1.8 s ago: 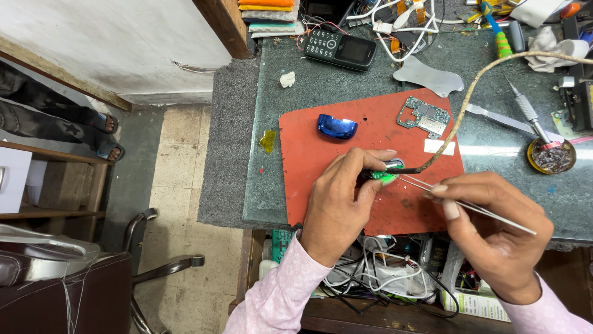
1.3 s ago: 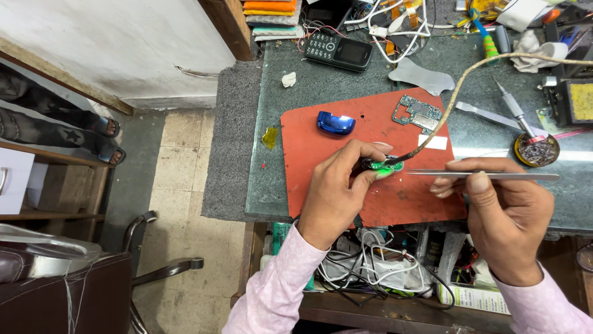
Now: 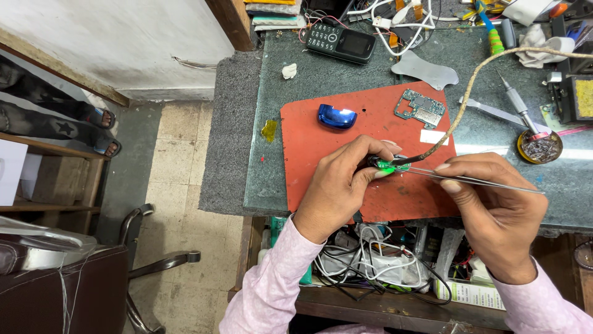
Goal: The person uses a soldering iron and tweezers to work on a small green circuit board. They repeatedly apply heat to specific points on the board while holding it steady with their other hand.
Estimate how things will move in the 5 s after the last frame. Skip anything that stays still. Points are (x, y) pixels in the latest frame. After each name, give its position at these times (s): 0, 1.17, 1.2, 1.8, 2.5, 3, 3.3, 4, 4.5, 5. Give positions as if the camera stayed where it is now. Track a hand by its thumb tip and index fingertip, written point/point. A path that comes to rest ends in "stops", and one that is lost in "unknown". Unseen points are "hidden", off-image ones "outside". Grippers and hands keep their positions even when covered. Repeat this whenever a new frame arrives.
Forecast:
small earbud case body with green circuit board: (389, 166) (393, 166) (395, 166) (391, 140) (385, 139) (389, 138) (391, 140) (394, 153) (397, 150) (398, 149)
metal tweezers: (475, 182) (476, 180) (478, 179) (494, 146) (485, 144) (483, 145) (482, 146) (474, 159) stops
beige cable with black plug: (473, 81) (472, 75) (474, 73) (457, 36) (449, 32) (460, 32) (461, 33) (473, 47) (477, 43) (481, 41)
left hand: (373, 169)/(383, 157) (375, 170)/(384, 157) (374, 170)/(384, 157) (378, 146)/(382, 135) (373, 148)/(381, 123) (373, 148)/(380, 131) (373, 150)/(383, 130) (378, 159)/(385, 140) (383, 157)/(389, 137) (382, 157)/(390, 136)
right hand: (448, 180)/(447, 173) (451, 180)/(450, 170) (452, 180)/(450, 171) (469, 154)/(465, 144) (461, 152)/(453, 143) (460, 154)/(450, 142) (461, 154)/(451, 140) (447, 165)/(443, 152) stops

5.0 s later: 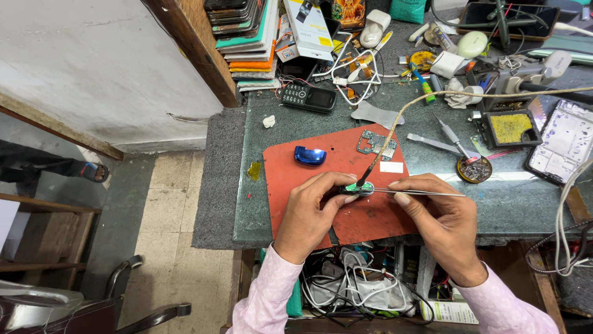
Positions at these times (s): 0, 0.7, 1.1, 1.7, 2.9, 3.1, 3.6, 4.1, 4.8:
small earbud case body with green circuit board: (359, 189) (365, 187) (356, 177) (353, 175) (356, 185) stops
metal tweezers: (419, 193) (425, 192) (425, 178) (420, 176) (418, 184) stops
beige cable with black plug: (405, 107) (416, 104) (404, 92) (402, 90) (400, 103) (400, 103) (398, 106) stops
left hand: (347, 197)/(351, 179) (349, 195)/(356, 179) (339, 185)/(347, 169) (337, 181)/(346, 165) (347, 192)/(347, 174) (347, 189)/(348, 173) (348, 190)/(347, 174) stops
right hand: (400, 198)/(394, 188) (405, 196)/(399, 191) (406, 184)/(401, 178) (403, 182)/(397, 175) (400, 191)/(394, 183) (401, 190)/(396, 180) (400, 189)/(394, 180) (401, 189)/(396, 179) (405, 188)/(400, 178)

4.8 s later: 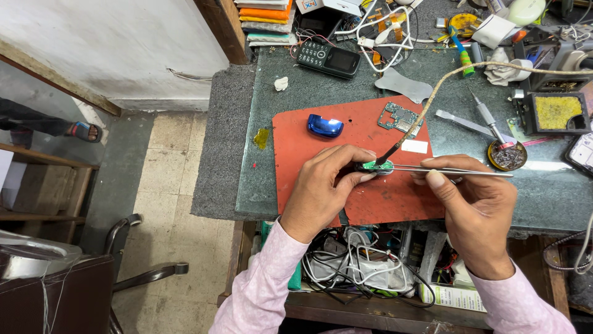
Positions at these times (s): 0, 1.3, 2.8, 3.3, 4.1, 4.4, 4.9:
metal tweezers: (452, 171) (470, 176) (406, 207) (404, 207) (431, 209) (410, 209) (398, 211)
beige cable with black plug: (439, 84) (450, 86) (439, 73) stops
right hand: (433, 176)/(429, 164) (457, 176)/(448, 181) (391, 195)/(397, 195) (390, 197)/(396, 196) (409, 192)/(415, 193) (397, 197)/(403, 196) (389, 201)/(396, 195)

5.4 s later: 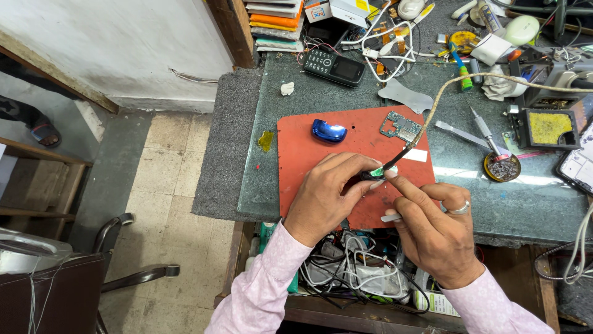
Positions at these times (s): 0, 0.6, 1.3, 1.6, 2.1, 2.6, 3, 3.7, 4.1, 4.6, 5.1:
small earbud case body with green circuit board: (375, 173) (375, 174) (375, 174) (375, 174) (380, 170) (383, 178) (389, 180) (382, 177) stops
metal tweezers: (391, 218) (389, 219) (387, 218) (385, 217) (403, 210) (461, 198) (498, 171) (423, 229) (411, 234) (413, 234) (472, 237)
beige cable with black plug: (441, 89) (440, 90) (441, 90) (440, 90) (425, 86) (463, 93) (467, 93) (451, 88) (454, 92) (460, 96) (442, 89)
left hand: (376, 184)/(374, 168) (377, 185)/(374, 167) (377, 186)/(375, 169) (377, 186)/(374, 168) (379, 183)/(372, 162) (380, 193)/(383, 163) (381, 194)/(389, 171) (379, 190)/(383, 165) (379, 190)/(381, 170) (372, 191)/(385, 171) (381, 189)/(380, 167)
right hand: (388, 211)/(398, 205) (386, 211)/(397, 206) (385, 211)/(395, 204) (389, 210)/(394, 203) (395, 203)/(399, 198) (447, 194)/(438, 192) (482, 181)/(457, 187) (396, 200)/(400, 175) (394, 202)/(393, 182) (391, 202)/(396, 184) (496, 212)/(458, 210)

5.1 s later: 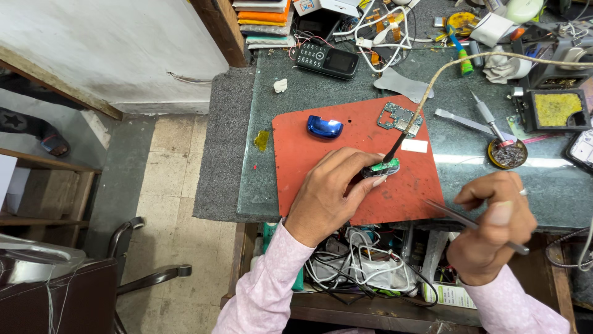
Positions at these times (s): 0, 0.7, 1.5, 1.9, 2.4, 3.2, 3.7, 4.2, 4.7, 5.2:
small earbud case body with green circuit board: (383, 168) (384, 163) (383, 156) stops
metal tweezers: (476, 226) (453, 200) (416, 209) stops
beige cable with black plug: (438, 72) (439, 78) (452, 89) stops
right hand: (500, 200)/(462, 199) (424, 187)/(433, 177) (397, 192)/(407, 179) (395, 192)/(405, 181) (395, 197)/(402, 185) (403, 196)/(402, 182) (399, 194)/(406, 182) stops

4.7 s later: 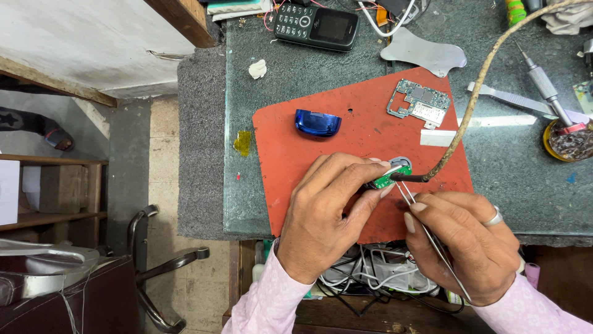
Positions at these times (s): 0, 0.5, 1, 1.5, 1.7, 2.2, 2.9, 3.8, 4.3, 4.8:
small earbud case body with green circuit board: (391, 174) (392, 175) (391, 175) (392, 174) (392, 175) (392, 174) (393, 174) (388, 178) (381, 181) (379, 178)
beige cable with black plug: (482, 74) (488, 76) (483, 74) (484, 74) (484, 74) (484, 73) (484, 72) (491, 63) (486, 69) (465, 65)
right hand: (409, 213)/(422, 203) (411, 210)/(427, 206) (410, 215)/(442, 213) (408, 213)/(424, 206) (411, 211)/(426, 207) (414, 213)/(432, 213) (414, 209)/(435, 219) (409, 210)/(441, 225) (406, 211)/(441, 230) (413, 215)/(452, 227)

